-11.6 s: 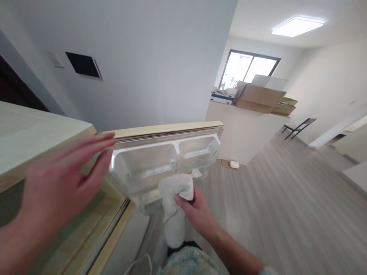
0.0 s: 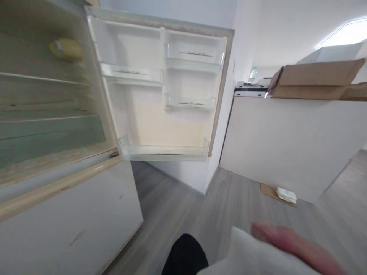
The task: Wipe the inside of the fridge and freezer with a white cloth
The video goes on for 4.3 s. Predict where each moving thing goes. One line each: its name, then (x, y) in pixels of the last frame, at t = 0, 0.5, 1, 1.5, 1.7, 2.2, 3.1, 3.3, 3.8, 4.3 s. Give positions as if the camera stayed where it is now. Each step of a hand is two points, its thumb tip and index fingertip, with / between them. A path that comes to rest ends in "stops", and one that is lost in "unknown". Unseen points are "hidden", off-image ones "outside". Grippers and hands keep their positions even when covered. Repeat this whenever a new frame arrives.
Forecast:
white cloth: hidden (206, 169) (181, 117) (189, 121) (169, 124) (144, 97) (146, 149) (169, 152) (188, 153) (241, 142)
fridge door with clear shelves: (161, 93) (161, 93) (154, 93) (150, 91) (153, 93) (157, 95) (159, 96) (154, 92) (151, 88) (164, 96)

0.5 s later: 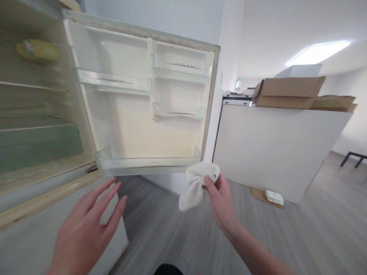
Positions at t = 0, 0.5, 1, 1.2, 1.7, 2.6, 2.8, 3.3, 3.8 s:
white cloth: (197, 182) (171, 126) (179, 130) (158, 133) (130, 107) (131, 161) (158, 163) (178, 164) (231, 151)
fridge door with clear shelves: (146, 103) (141, 103) (136, 100) (139, 103) (145, 105) (147, 105) (141, 102) (138, 97) (152, 106)
left hand: (129, 192)/(126, 173) (147, 165)/(143, 158) (148, 164)/(144, 157) (148, 164)/(144, 157) (149, 165)/(144, 158) (147, 166)/(142, 160) (147, 166)/(142, 159) (147, 168)/(141, 160) (144, 170)/(138, 165)
right hand: (205, 176)/(205, 173) (169, 131)/(165, 128) (174, 136)/(172, 137) (159, 136)/(159, 137) (124, 113)/(128, 116) (133, 159)/(132, 163) (160, 159)/(157, 162) (177, 163)/(175, 165) (233, 134)/(228, 130)

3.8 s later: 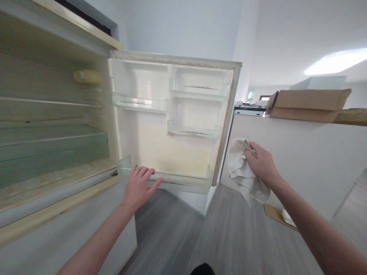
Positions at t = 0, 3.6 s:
fridge door with clear shelves: (171, 122) outside
freezer door with ribbed cream lining: (72, 237) outside
right hand: (246, 151)/(240, 146) (152, 266)/outside

